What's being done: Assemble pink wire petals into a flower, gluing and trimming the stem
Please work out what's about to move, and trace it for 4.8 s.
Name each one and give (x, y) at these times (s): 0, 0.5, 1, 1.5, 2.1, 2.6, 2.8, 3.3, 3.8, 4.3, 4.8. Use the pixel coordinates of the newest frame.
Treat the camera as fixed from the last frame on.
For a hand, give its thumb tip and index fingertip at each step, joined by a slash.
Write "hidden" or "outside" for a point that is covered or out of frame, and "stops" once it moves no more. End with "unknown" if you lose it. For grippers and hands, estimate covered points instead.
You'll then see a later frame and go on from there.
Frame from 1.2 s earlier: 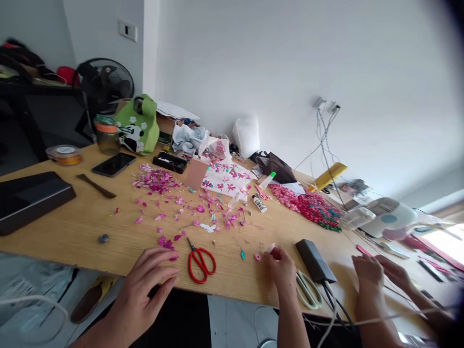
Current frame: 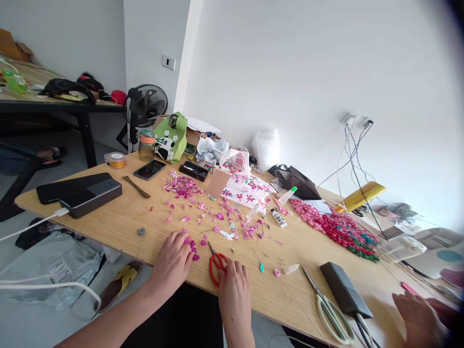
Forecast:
red-handled scissors: (217, 262) (238, 267) (263, 296) (239, 288) (236, 282) (212, 297) (210, 299) (205, 301) (207, 310) (206, 314) (204, 315)
pink wire flower: (192, 246) (218, 249) (234, 285) (213, 287) (212, 287) (212, 264) (213, 268) (207, 268) (210, 283) stops
left hand: (190, 249)/(191, 258) (194, 257)/(200, 260) (204, 290)/(212, 295) (214, 283)/(211, 294) (215, 281)/(213, 289) (212, 264)/(209, 268) (212, 268)/(210, 272) (204, 259)/(203, 275) (209, 277)/(204, 295) (211, 278)/(206, 291) (211, 281)/(205, 295)
right hand: (227, 270)/(221, 260) (238, 273)/(233, 270) (242, 285)/(240, 285) (221, 284)/(227, 287) (220, 279)/(225, 282) (209, 295)/(202, 298) unknown

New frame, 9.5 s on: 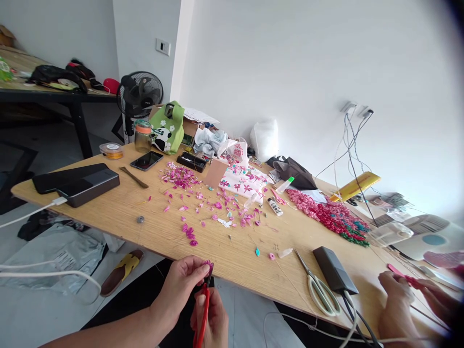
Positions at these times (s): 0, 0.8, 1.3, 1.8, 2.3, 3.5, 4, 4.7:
right hand: (202, 293)/(194, 303) (199, 293)/(193, 310) stops

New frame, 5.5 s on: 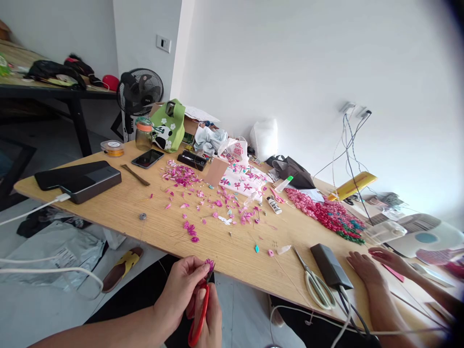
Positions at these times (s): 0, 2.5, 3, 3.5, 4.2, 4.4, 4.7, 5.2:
pink wire flower: (210, 264) (209, 267) (209, 267) (209, 267) (209, 269) (208, 269) (208, 270) (210, 273)
left hand: (211, 261)/(204, 278) (213, 267)/(204, 280) (212, 264)/(206, 278) (211, 265)/(204, 279) (213, 270)/(209, 276) (213, 269)/(208, 275) (213, 270)/(208, 276) (214, 273)/(208, 279)
right hand: (202, 288)/(194, 300) (280, 262)/(274, 251) (201, 289)/(196, 305) (201, 289)/(195, 308) (203, 291)/(196, 310) (202, 293)/(194, 312) (275, 267)/(268, 261) (355, 305)/(352, 292)

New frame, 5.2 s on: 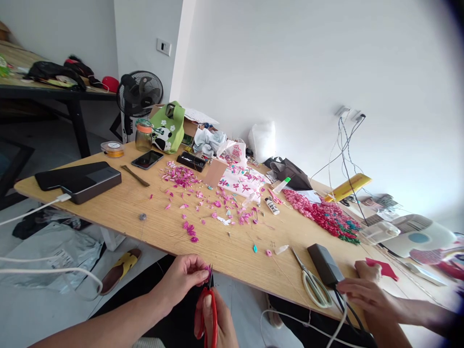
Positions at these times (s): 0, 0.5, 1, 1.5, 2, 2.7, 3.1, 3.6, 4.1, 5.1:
red-handled scissors: (209, 300) (209, 300) (210, 298) (211, 301) (211, 301) (211, 302) (211, 303) (211, 305) (211, 306) (213, 313)
pink wire flower: (209, 272) (210, 273) (211, 273) (211, 274) (210, 275) (210, 276) (211, 277) (211, 279) (211, 281) (211, 289)
left hand: (213, 272)/(207, 278) (215, 273)/(208, 279) (215, 275)/(209, 280) (214, 277)/(210, 279) (216, 277)/(209, 281) (215, 279)/(209, 281) (216, 280)/(208, 281) (217, 283)/(210, 284) (217, 285)/(210, 285) (213, 293)/(209, 293)
right hand: (350, 303)/(347, 290) (325, 249)/(313, 255) (360, 239)/(342, 255) (365, 248)/(384, 289) (375, 290)/(378, 273) (401, 275)/(379, 250) (407, 278)/(379, 252) (406, 281)/(391, 269) (390, 280)/(398, 267) (411, 282)/(406, 265)

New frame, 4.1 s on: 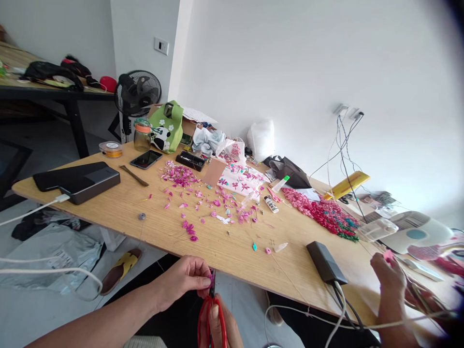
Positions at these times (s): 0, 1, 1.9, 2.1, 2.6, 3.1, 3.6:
red-handled scissors: (212, 304) (213, 312) (223, 280) (222, 277) (217, 277) (212, 279) (210, 281)
pink wire flower: (211, 279) (211, 288) (223, 258) (222, 257) (219, 256) (216, 256) (215, 259)
left hand: (216, 283)/(210, 283) (212, 291)/(209, 291) (215, 264)/(208, 287) (219, 268)/(217, 288) (215, 256)/(215, 267) (217, 255)/(214, 260) (215, 256)/(209, 268)
right hand: (387, 276)/(395, 263) (408, 277)/(403, 260) (408, 266)/(393, 264) (408, 269)/(393, 262) (350, 250)/(383, 270) (372, 242)/(396, 266) (368, 241)/(393, 263)

